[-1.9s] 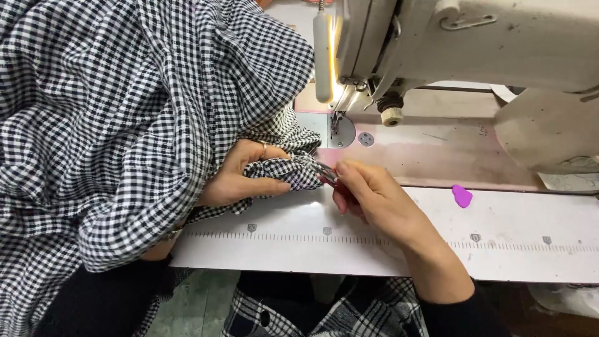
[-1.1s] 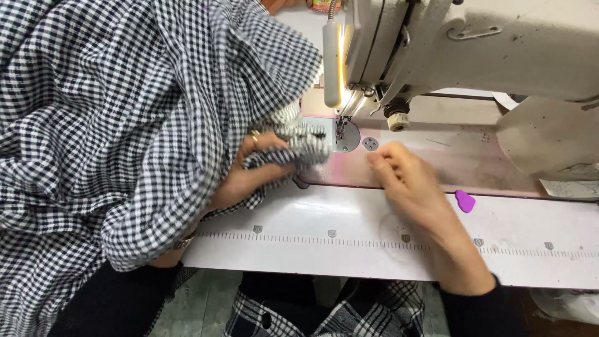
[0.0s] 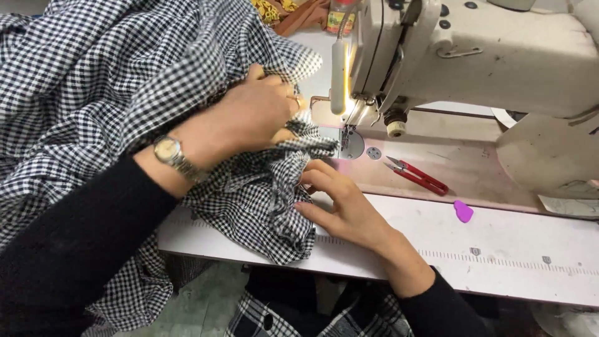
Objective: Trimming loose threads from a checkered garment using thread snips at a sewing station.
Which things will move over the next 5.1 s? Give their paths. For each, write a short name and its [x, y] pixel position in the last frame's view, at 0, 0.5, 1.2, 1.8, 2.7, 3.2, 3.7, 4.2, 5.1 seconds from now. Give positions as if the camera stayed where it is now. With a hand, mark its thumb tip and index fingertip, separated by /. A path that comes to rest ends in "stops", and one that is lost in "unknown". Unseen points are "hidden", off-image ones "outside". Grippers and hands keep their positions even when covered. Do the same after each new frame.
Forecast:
black-and-white checkered garment: [154, 108] [140, 148] [142, 154] [170, 158] [160, 147] [163, 150] [167, 155] [173, 159] [178, 165]
left hand: [291, 140]/[292, 112] [74, 102]/[79, 83] [275, 205]/[313, 175] [219, 213]/[251, 209] [269, 154]/[280, 145] [257, 204]/[273, 163] [241, 198]/[271, 177] [260, 202]/[281, 186] [280, 205]/[281, 188]
right hand: [294, 205]/[299, 190] [291, 195]/[285, 171] [318, 194]/[297, 181] [364, 205]/[358, 208] [333, 191]/[328, 185] [331, 178]/[333, 173] [326, 178]/[326, 176] [325, 179]/[325, 178] [316, 214]/[309, 208]

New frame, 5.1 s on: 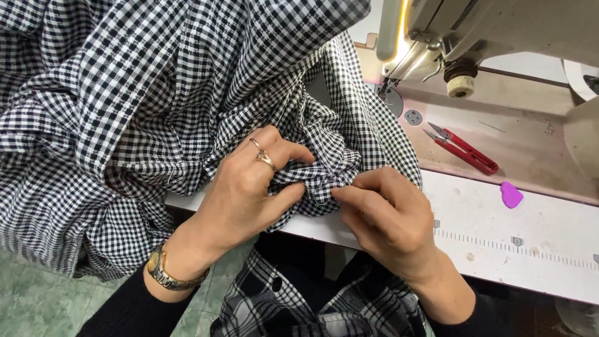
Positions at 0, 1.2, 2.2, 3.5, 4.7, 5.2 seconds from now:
black-and-white checkered garment: [178, 122] [169, 105] [159, 62] [184, 63] [185, 70] [187, 71]
left hand: [303, 179]/[306, 159] [314, 164]/[330, 141] [330, 139]/[326, 131] [333, 131]/[326, 132] [337, 137]/[324, 135] [333, 136]/[347, 117]
right hand: [346, 193]/[338, 187] [360, 173]/[364, 178] [371, 160]/[363, 133] [356, 155]/[370, 155] [346, 157]/[358, 156] [347, 152]/[359, 153]

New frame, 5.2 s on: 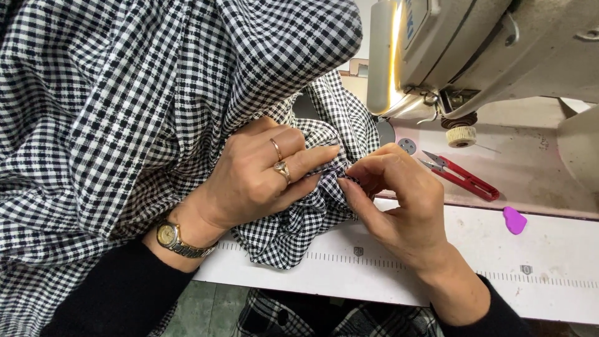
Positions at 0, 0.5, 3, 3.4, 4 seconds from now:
black-and-white checkered garment: [159, 126] [159, 126] [76, 170] [89, 210] [127, 297]
left hand: [323, 163]/[336, 146] [325, 163]/[326, 150] [315, 109]/[277, 90] unknown
right hand: [341, 178]/[353, 179] [339, 177]/[353, 179] [317, 222]/[300, 216] [345, 177]/[320, 177] [338, 150]/[308, 147]

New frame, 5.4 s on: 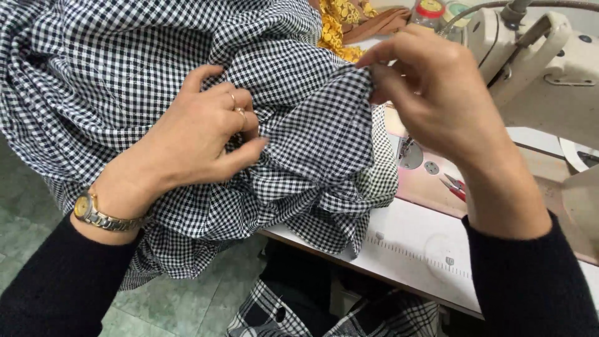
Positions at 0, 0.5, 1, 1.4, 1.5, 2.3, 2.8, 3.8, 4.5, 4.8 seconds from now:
black-and-white checkered garment: [164, 108] [190, 101] [195, 96] [183, 101] [181, 102] [179, 116] [191, 127] [186, 138] stops
left hand: [267, 143]/[251, 141] [329, 66]/[324, 41] [303, 36]/[321, 41] [270, 19]/[303, 14] [270, 20]/[301, 15] [274, 41]/[306, 40] [317, 230]/[279, 194] [302, 179]/[303, 169] [272, 172]/[247, 139] [277, 172]/[252, 133]
right hand: [375, 68]/[362, 68] [381, 83]/[376, 74] [368, 206]/[370, 181] [328, 326]/[282, 295] [304, 335]/[276, 304] [329, 127]/[335, 107] [338, 108]/[342, 111] [340, 117]/[341, 113] [350, 136]/[341, 124] [345, 144]/[345, 128]

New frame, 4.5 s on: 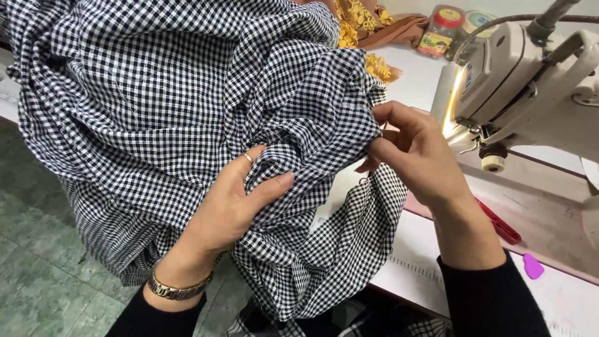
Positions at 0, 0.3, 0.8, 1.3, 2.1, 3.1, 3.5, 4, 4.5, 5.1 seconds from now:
black-and-white checkered garment: [206, 140] [203, 141] [207, 140] [207, 139] [212, 138] [207, 140] [209, 140] [210, 140] [212, 137] [221, 143]
left hand: [288, 176]/[264, 142] [294, 177]/[270, 136] [305, 187]/[296, 150] [299, 177]/[292, 163] [296, 181]/[294, 171] [306, 177]/[288, 167] [305, 176]/[288, 167] [304, 181]/[285, 170] [301, 176]/[291, 157] [325, 176]/[324, 168]
right hand: [368, 143]/[360, 130] [364, 151]/[364, 135] [369, 161]/[372, 140] [362, 147]/[387, 142] [366, 151]/[381, 142] [363, 157]/[377, 149] [362, 159]/[370, 147] [362, 160]/[373, 150] [364, 157]/[369, 145] [380, 154]/[380, 140]

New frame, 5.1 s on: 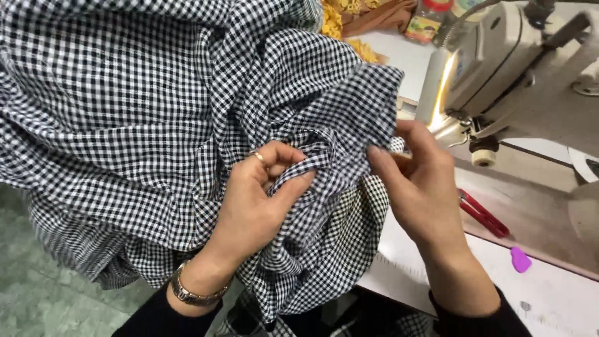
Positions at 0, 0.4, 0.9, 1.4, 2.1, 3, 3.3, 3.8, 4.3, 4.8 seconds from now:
black-and-white checkered garment: [192, 140] [197, 145] [213, 157] [223, 167] [236, 168] [238, 170] [245, 151] [251, 159] [244, 169] [249, 167]
left hand: [311, 175]/[309, 166] [308, 207]/[289, 203] [361, 242]/[356, 228] outside/[381, 255] [342, 225]/[334, 226] [357, 203]/[356, 202] [368, 190]/[363, 185] [362, 212]/[358, 204] [355, 218]/[360, 225] [356, 222]/[354, 217]
right hand: [370, 148]/[370, 134] [360, 142]/[366, 119] [402, 196]/[407, 184] [381, 244]/[383, 234] [399, 196]/[395, 200] [402, 227]/[396, 210] [471, 213]/[463, 212] [389, 212]/[394, 188] [389, 212]/[392, 213] [393, 210]/[402, 206]

